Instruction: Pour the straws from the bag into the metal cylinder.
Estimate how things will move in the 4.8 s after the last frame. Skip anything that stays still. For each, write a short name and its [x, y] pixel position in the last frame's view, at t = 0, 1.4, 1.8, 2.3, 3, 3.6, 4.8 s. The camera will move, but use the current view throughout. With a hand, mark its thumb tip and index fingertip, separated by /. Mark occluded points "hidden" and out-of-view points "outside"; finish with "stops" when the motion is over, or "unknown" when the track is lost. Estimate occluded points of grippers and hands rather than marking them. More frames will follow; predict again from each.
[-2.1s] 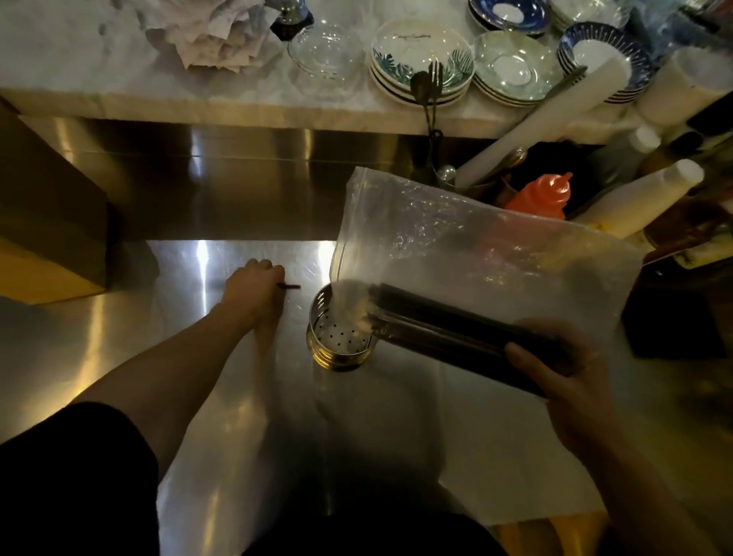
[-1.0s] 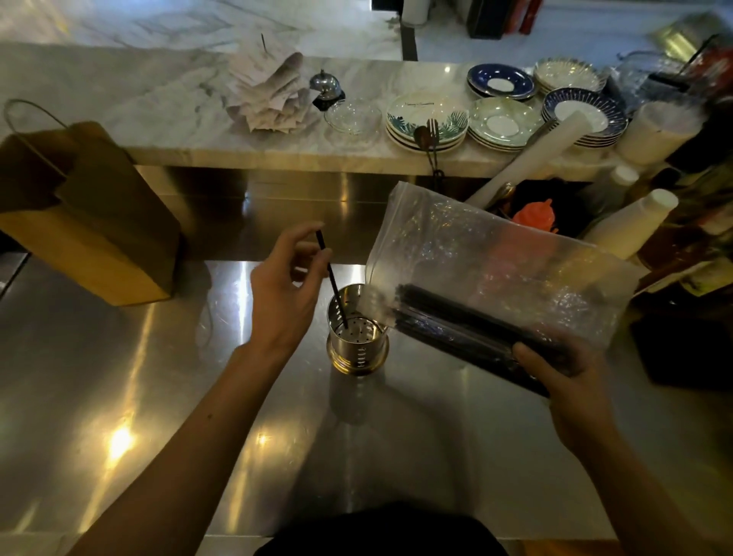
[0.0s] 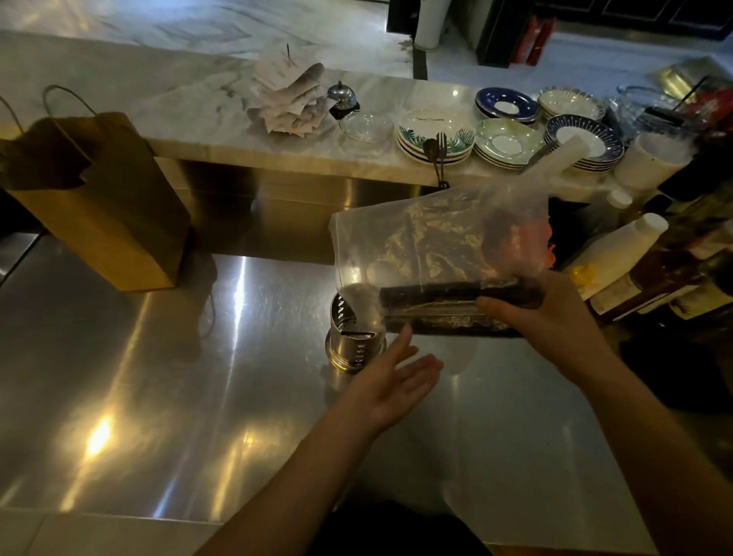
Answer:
clear plastic bag: [441, 261] [431, 251] [421, 245] [411, 243] [397, 236] [397, 233] [377, 221]
large bundle of black straws: [458, 310] [435, 306] [422, 302] [413, 304] [398, 302] [395, 301] [374, 301]
left hand: [413, 331]/[425, 346] [420, 314]/[432, 310] [414, 310]/[427, 306] [414, 311]/[429, 306] [406, 307]/[422, 303] [413, 304]/[430, 297] [356, 257]/[320, 183]
right hand: [480, 299]/[482, 283] [471, 292]/[471, 274] [460, 282]/[460, 258] [449, 279]/[447, 255] [437, 268]/[436, 246] [436, 265]/[433, 247] [405, 254]/[408, 213]

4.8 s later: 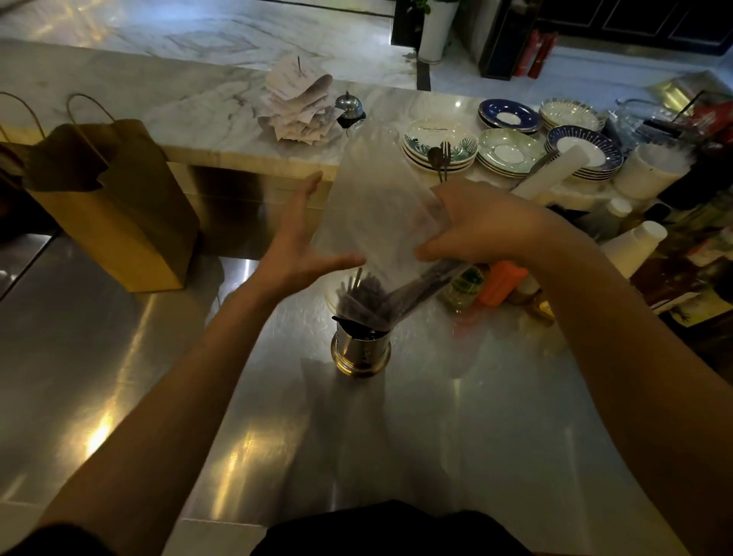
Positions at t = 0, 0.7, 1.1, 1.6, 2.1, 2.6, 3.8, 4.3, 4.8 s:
clear plastic bag: [384, 224] [374, 227] [358, 232] [355, 228] [348, 233] [349, 225] [320, 204] [317, 202] [301, 197]
large bundle of black straws: [380, 300] [376, 298] [368, 307] stops
small bunch of black straws: hidden hidden hidden [401, 249] [391, 251] [393, 252] [370, 251] [368, 249] [358, 247]
left hand: [363, 259]/[329, 187] [328, 232]/[329, 236] [312, 236]/[312, 241] [305, 235]/[305, 238] [300, 242]/[301, 245] [299, 233]/[298, 236] [279, 227]/[284, 232] [277, 225]/[282, 230] [264, 222]/[270, 227]
right hand: [411, 255]/[413, 216] [430, 286]/[435, 246] [412, 285]/[409, 274] [418, 267]/[414, 260] [422, 262]/[417, 255] [425, 256]/[421, 248] [394, 317]/[405, 286] [372, 302]/[384, 275] [372, 290]/[375, 275]

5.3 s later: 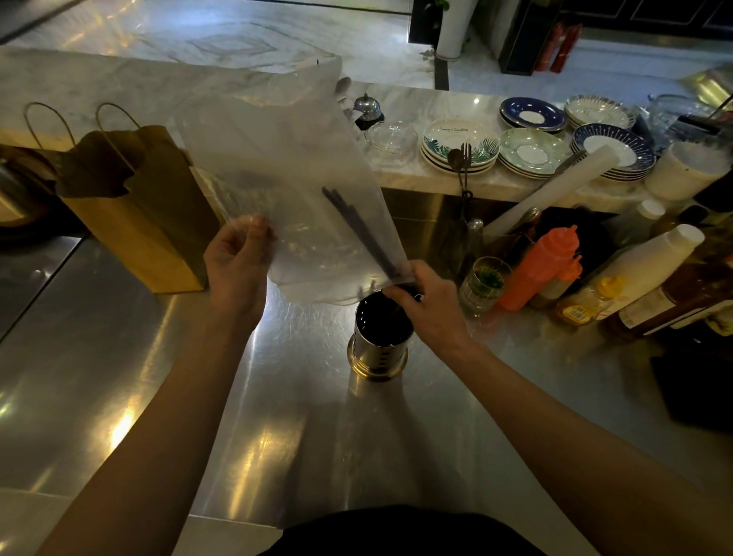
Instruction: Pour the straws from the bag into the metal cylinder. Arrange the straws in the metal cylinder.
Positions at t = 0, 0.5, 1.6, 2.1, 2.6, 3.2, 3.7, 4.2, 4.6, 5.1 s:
clear plastic bag: [292, 189] [278, 180] [233, 186] [204, 230] [238, 341] [275, 354] stops
small bunch of black straws: [366, 237] [371, 232] [394, 245] [422, 256] [423, 236] [398, 243] [365, 253] [366, 213] [366, 261] hidden
left hand: [262, 222]/[269, 224] [252, 222]/[256, 222] [218, 233]/[223, 234] [225, 286]/[215, 281] [234, 354]/[236, 356] [268, 356]/[232, 352] [376, 216]/[395, 223] [384, 194]/[399, 213] [387, 253]/[396, 271] [394, 298]/[385, 280]
right hand: [389, 288]/[393, 272] [401, 278]/[397, 258] [429, 278]/[428, 285] [454, 290]/[451, 297] [443, 279]/[432, 290] [420, 289]/[408, 302] [376, 295]/[371, 308] [414, 265]/[403, 246] [439, 271]/[428, 257] [422, 302]/[432, 277]

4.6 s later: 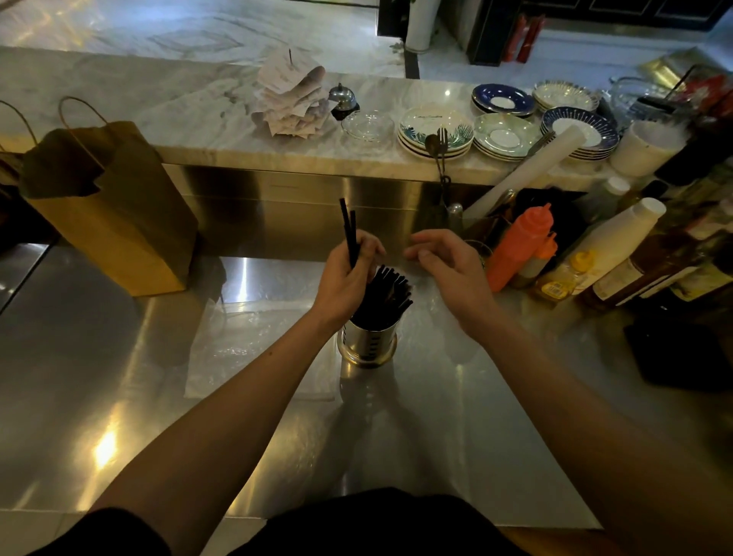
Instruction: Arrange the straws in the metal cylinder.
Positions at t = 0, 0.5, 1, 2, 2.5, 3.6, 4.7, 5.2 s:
large bundle of black straws: [380, 298] [383, 297] [379, 296] [370, 296] stops
left hand: [372, 237]/[382, 255] [381, 282]/[371, 265] [358, 269]/[361, 251] [380, 314]/[346, 267] [386, 322]/[358, 280] [343, 286]/[349, 279] [364, 278]/[367, 277] [360, 274]/[362, 277]
right hand: [424, 251]/[412, 239] [408, 284]/[416, 260] [403, 277]/[399, 266] [390, 265]/[377, 262] [384, 266]/[370, 264] [374, 284]/[363, 277] [377, 280]/[372, 278] [376, 278]/[371, 279]

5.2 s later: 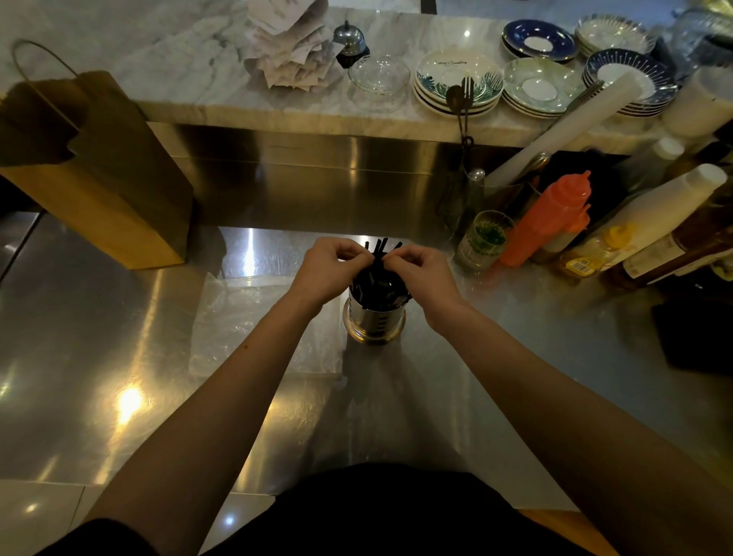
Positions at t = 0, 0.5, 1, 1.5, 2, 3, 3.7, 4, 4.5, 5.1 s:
few black straws: hidden hidden hidden hidden [386, 246] [363, 208] [411, 197] [395, 240] hidden hidden
left hand: [369, 253]/[372, 256] [373, 254]/[379, 254] [372, 255]/[380, 251] [388, 257]/[390, 253] [391, 226]/[392, 219] [299, 223]/[300, 220] [334, 248]/[330, 234] [360, 264]/[358, 247] [366, 265]/[360, 237] [368, 259]/[376, 257]
right hand: [387, 258]/[382, 259] [385, 255]/[379, 258] [391, 250]/[385, 258] [393, 246]/[390, 251] [398, 216]/[392, 217] [379, 193]/[373, 200] [403, 190]/[397, 195] [380, 248]/[380, 249] [374, 244]/[371, 236] [399, 255]/[393, 231]

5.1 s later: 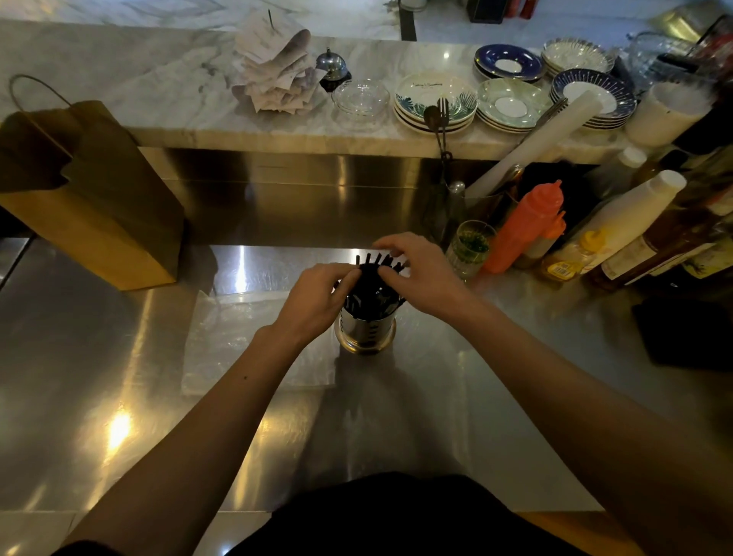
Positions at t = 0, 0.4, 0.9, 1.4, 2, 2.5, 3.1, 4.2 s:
pair of black straws: hidden hidden hidden hidden [425, 249] [401, 234] [386, 234] hidden
left hand: [355, 270]/[363, 267] [362, 310]/[365, 288] [358, 287]/[362, 277] [351, 277]/[358, 268] [358, 278]/[360, 269] [361, 224]/[362, 215] [363, 200]/[364, 190] [370, 272]/[366, 263]
right hand: [385, 265]/[379, 242] [401, 289]/[397, 276] [417, 278]/[409, 268] [408, 278]/[401, 270] [478, 226]/[473, 214] [453, 266]/[454, 253] [422, 282]/[413, 273] [400, 294]/[395, 277]

